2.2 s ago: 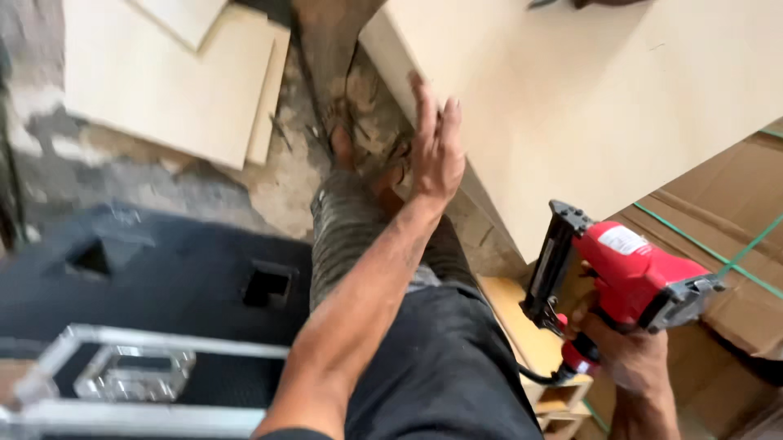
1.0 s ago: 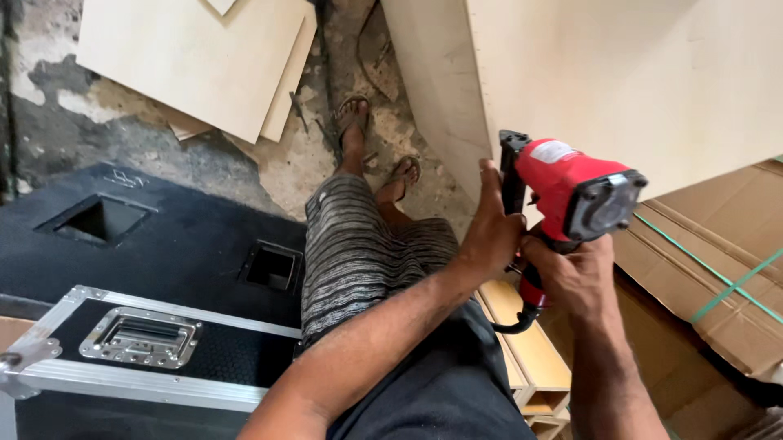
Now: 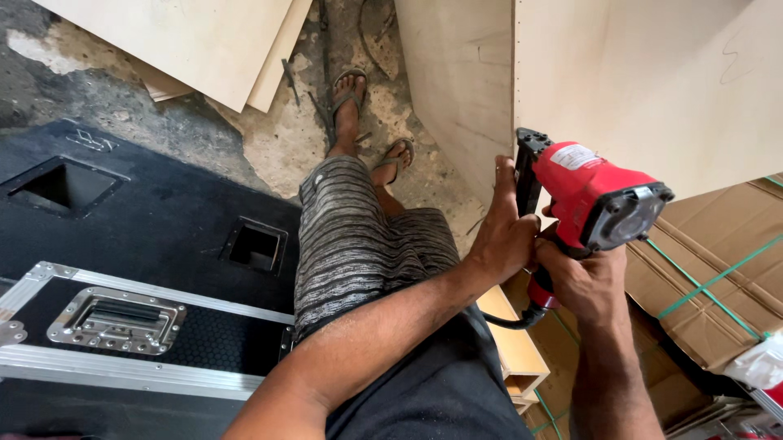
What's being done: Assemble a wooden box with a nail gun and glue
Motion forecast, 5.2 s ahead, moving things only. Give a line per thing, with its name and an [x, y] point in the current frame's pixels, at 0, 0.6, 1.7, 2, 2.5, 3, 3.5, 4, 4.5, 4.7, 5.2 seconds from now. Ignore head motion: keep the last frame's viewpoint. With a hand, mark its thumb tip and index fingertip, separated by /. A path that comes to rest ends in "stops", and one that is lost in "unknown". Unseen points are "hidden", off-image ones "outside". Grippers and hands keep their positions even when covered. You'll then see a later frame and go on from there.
red pneumatic nail gun: [585, 205] [583, 224] [576, 252] [576, 260] [571, 272] [564, 281] [564, 292] [560, 302] [554, 298] [548, 297] [565, 290]
left hand: [534, 213]/[501, 147] [533, 235]/[508, 169] [530, 265]/[507, 198] [529, 270]/[507, 205] [526, 278]/[503, 214] [523, 290]/[505, 228] [521, 298]/[505, 236] [523, 303]/[508, 241] [499, 285]/[488, 244] [523, 302]/[512, 264] [534, 297]/[497, 279]
right hand: [528, 245]/[529, 241] [525, 256]/[525, 252] [525, 279]/[529, 280] [522, 285]/[528, 283] [521, 295]/[522, 291] [521, 308]/[527, 293] [523, 317]/[521, 309] [520, 325]/[518, 322] [520, 327]/[518, 329] [517, 325]/[515, 328] [543, 304]/[557, 292]

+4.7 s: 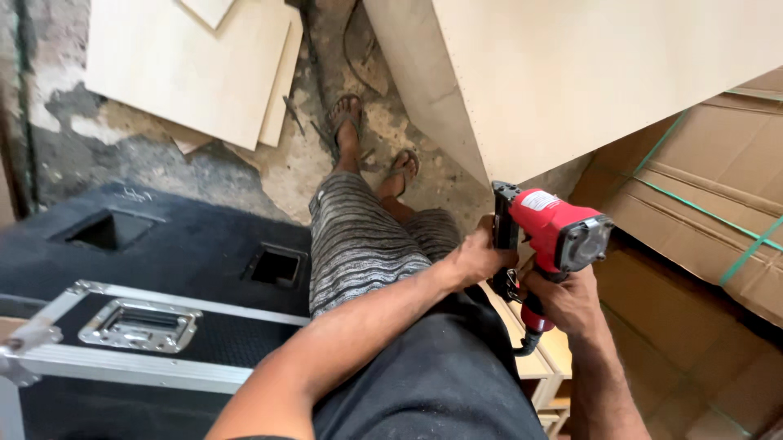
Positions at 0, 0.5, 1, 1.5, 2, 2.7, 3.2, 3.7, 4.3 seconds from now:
red pneumatic nail gun: [544, 238] [556, 226] [546, 238] [537, 263] [624, 328] [627, 335] [657, 245] [671, 1] [643, 28]
pliers with dark red handles: hidden hidden hidden outside outside outside outside [444, 87] hidden
left hand: [528, 257]/[513, 225] [529, 241]/[492, 235] [482, 176]/[466, 181] [509, 145]/[531, 4] [494, 160]/[528, 118] [495, 145]/[523, 122] outside [436, 123]/[435, 99] [461, 206]/[478, 193]
right hand: [520, 277]/[517, 278] [545, 251]/[559, 238] [520, 270]/[523, 264] [522, 288]/[563, 217] [603, 327]/[598, 337] [611, 326]/[622, 334] [635, 249]/[639, 248] [616, 4]/outside [494, 201]/[509, 166]

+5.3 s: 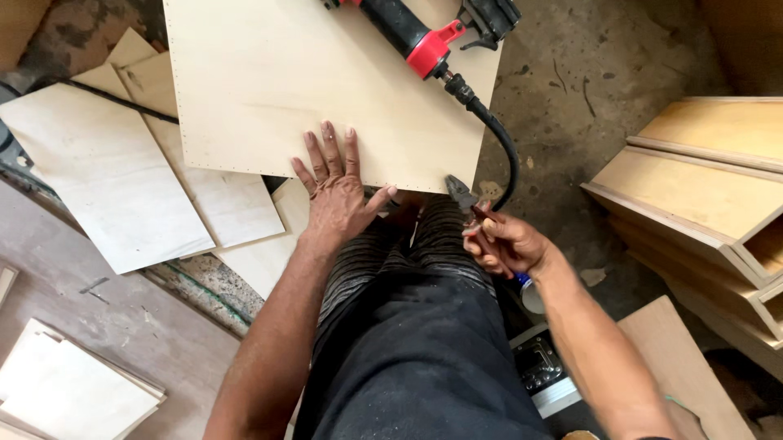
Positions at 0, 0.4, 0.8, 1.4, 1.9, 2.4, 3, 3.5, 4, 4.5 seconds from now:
red pneumatic nail gun: [422, 17] [422, 17] [422, 17] [422, 17] [422, 17] outside outside outside [525, 100] [403, 134]
pliers with dark red handles: [478, 218] [482, 247] [435, 193] [431, 163] [224, 89] stops
large plywood box: [336, 67] [336, 67] [336, 67] [336, 67] [336, 67] outside outside [288, 42] [281, 62] [281, 62]
left hand: [397, 190]/[349, 130] [394, 193]/[351, 131] [400, 192]/[356, 130] [402, 199]/[358, 140] [399, 194]/[357, 132] [480, 173]/[384, 191] [446, 194]/[345, 210] [373, 227]/[282, 238] [503, 119]/[454, 118] [390, 208]/[372, 203]
right hand: [488, 223]/[469, 232] [477, 279]/[473, 278] [451, 241]/[437, 221] [415, 208]/[428, 196] [330, 93]/[333, 38] [422, 44]/outside outside [711, 22]/[710, 5] [610, 106]/[541, 104] [446, 155]/[449, 147]

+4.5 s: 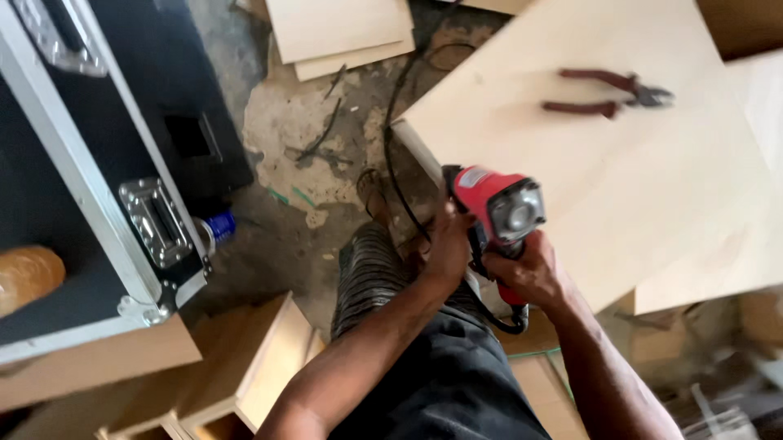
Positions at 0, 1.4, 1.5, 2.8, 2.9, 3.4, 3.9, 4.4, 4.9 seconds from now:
red pneumatic nail gun: [492, 218] [472, 157] [467, 156] [471, 165] [472, 167] [487, 183] [494, 196] [509, 210] [515, 223]
left hand: [457, 191]/[449, 165] [447, 165]/[432, 147] [445, 163]/[431, 147] [456, 176]/[436, 156] [458, 179]/[439, 158] [467, 191]/[447, 169] [480, 203]/[458, 180] [488, 215]/[466, 190] [498, 226]/[474, 200]
right hand: [481, 254]/[488, 259] [457, 210]/[457, 214] [449, 210]/[449, 214] [452, 220]/[452, 223] [453, 222]/[452, 224] [468, 237]/[470, 239] [472, 251]/[474, 256] [488, 263]/[489, 267] [491, 272]/[494, 277]

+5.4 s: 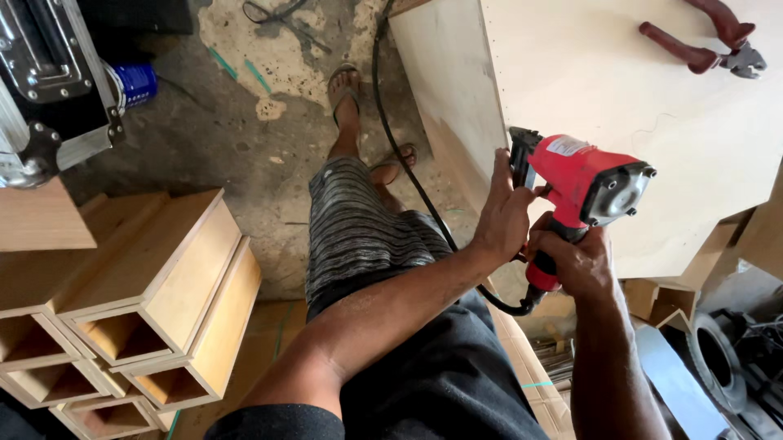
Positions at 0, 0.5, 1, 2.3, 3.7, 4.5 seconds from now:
red pneumatic nail gun: [573, 193] [573, 216] [573, 229] [571, 274] [548, 291] [522, 298]
left hand: [532, 189]/[504, 150] [534, 210]/[505, 169] [535, 227]/[508, 184] [542, 262]/[518, 217] [534, 290]/[522, 261] [536, 213]/[569, 148]
right hand: [527, 238]/[528, 243] [528, 259]/[529, 267] [530, 269]/[530, 274] [532, 306]/[537, 303] [520, 316]/[522, 319] [504, 335]/[513, 342]

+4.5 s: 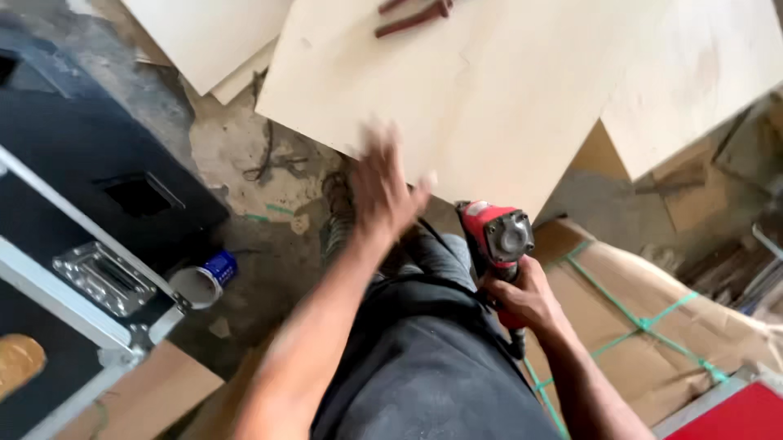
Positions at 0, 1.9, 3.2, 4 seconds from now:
red pneumatic nail gun: [494, 242] [569, 122] stops
pliers with dark red handles: [422, 12] [482, 97] [454, 196] [443, 233]
left hand: [433, 174]/[393, 122] [422, 156]/[415, 168] [336, 176]/[322, 120] [354, 165]/[342, 116]
right hand: [486, 284]/[497, 285] [477, 156]/[499, 115] [442, 211]/[431, 230] [419, 232]/[432, 231]

